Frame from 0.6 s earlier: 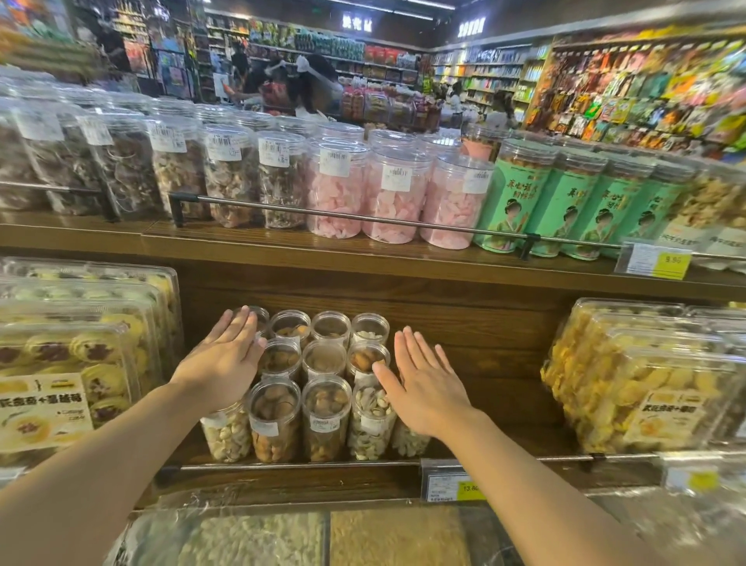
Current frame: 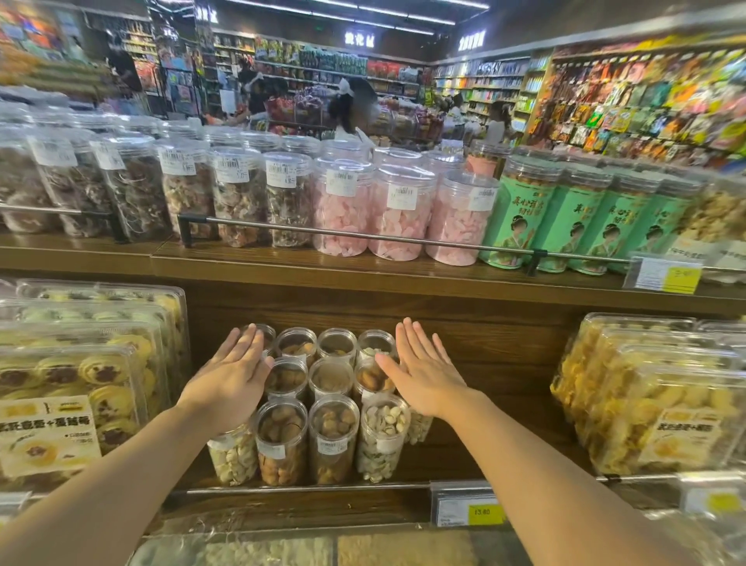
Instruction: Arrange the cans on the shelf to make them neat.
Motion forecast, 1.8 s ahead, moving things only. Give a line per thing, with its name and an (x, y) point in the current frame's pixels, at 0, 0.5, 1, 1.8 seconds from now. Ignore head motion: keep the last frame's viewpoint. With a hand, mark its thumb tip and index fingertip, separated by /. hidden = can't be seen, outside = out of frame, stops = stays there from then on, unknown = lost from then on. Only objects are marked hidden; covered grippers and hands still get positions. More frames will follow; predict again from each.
clear plastic can of pale nuts: (417, 417) (413, 411) (422, 393) hidden
left hand: (266, 355)/(257, 330) (267, 356)/(259, 330) (266, 352)/(254, 332) (282, 360)/(274, 325)
right hand: (381, 350)/(400, 323) (406, 365)/(413, 338) (352, 398)/(362, 355) (361, 370)/(388, 337)

